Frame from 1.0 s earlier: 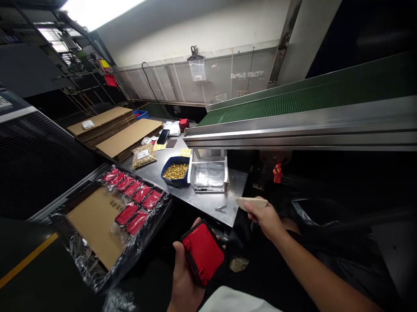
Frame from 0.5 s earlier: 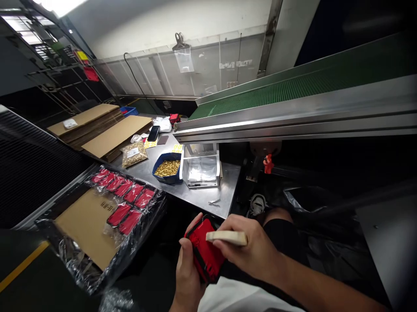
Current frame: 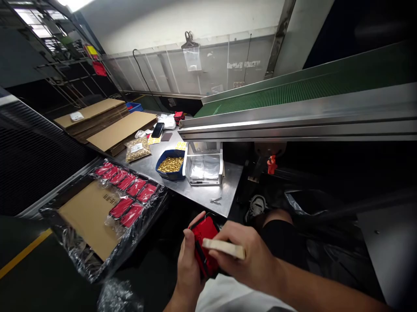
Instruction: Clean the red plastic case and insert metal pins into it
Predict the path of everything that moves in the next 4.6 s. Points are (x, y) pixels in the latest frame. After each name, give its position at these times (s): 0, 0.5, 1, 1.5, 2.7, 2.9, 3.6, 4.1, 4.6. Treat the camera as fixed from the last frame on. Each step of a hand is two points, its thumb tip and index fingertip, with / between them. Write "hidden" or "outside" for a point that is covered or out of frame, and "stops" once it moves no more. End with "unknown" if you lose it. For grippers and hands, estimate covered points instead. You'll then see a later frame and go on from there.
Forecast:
red and black plastic case: (206, 245) (215, 246) (218, 256) (218, 249) (203, 241) (206, 245) (205, 251) (201, 261) (202, 264)
beige half-round scraper: (225, 248) (240, 233) (230, 241) (252, 199) (226, 180) stops
left hand: (187, 227)/(200, 215) (191, 223)/(213, 216) (198, 225)/(221, 221) (193, 223)/(216, 216) (220, 281)/(203, 221) (225, 290)/(205, 223) (225, 295)/(202, 228) (213, 267)/(197, 235) (215, 272)/(196, 238)
right hand: (214, 240)/(216, 238) (230, 244)/(228, 237) (222, 253)/(216, 248) (238, 203)/(239, 200) (211, 250)/(206, 221) (214, 259)/(208, 222) (211, 245)/(204, 215) (213, 197)/(212, 192) (218, 198)/(215, 198)

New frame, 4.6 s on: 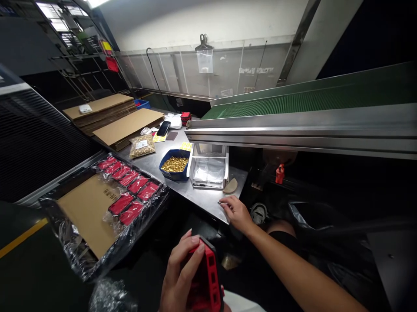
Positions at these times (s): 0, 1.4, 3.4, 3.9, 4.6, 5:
red and black plastic case: (207, 277) (211, 279) hidden hidden (200, 292) (206, 295)
small metal nail clipper: (222, 203) (224, 248) (240, 203) (236, 223) (201, 270) (200, 270)
right hand: (223, 204)/(219, 204) (232, 247)/(232, 238) (234, 207)/(237, 204) (233, 226)/(233, 223) (202, 284)/(203, 274) (202, 282)/(202, 275)

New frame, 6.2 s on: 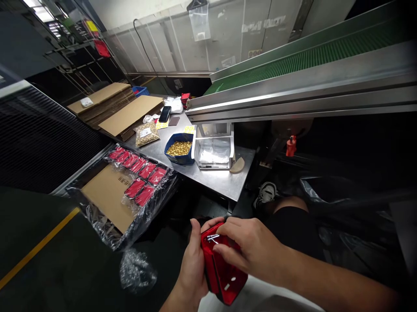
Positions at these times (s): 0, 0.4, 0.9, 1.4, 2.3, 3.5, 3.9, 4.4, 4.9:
red and black plastic case: (223, 264) (224, 266) (225, 265) (224, 264) (223, 254) (224, 253) (218, 245) (235, 236) (243, 240)
small metal nail clipper: (214, 238) (215, 237) (218, 234) (216, 237) (227, 221) (224, 225) (225, 271) (233, 203) (231, 203)
left hand: (197, 218)/(220, 217) (200, 218)/(221, 217) (201, 218)/(223, 219) (201, 217)/(221, 218) (194, 215)/(218, 212) (193, 215)/(217, 210) (198, 214)/(223, 213) (218, 238)/(220, 219) (236, 247)/(234, 223)
right hand: (220, 247)/(213, 240) (220, 250)/(213, 240) (225, 241)/(217, 237) (221, 248)/(216, 239) (226, 229)/(223, 230) (224, 233)/(221, 227) (236, 292)/(226, 264) (238, 200)/(234, 215) (234, 201)/(235, 216)

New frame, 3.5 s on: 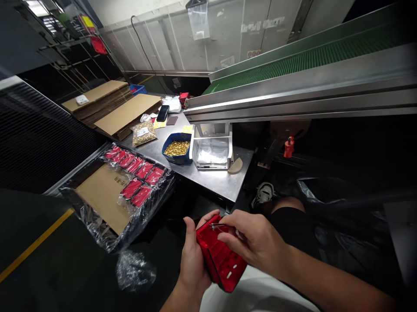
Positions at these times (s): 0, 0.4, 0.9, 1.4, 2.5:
red and black plastic case: (221, 255) (215, 247) (233, 238) (240, 242) (239, 226)
small metal nail clipper: (221, 227) (222, 275) (231, 205) (228, 205) (252, 191)
left hand: (190, 216)/(215, 212) (195, 215)/(221, 214) (216, 240)/(217, 220) (233, 249)/(231, 225) (232, 238)/(221, 223)
right hand: (221, 235)/(218, 229) (233, 297)/(224, 267) (236, 202)/(231, 216) (232, 202)/(233, 217) (258, 191)/(248, 202)

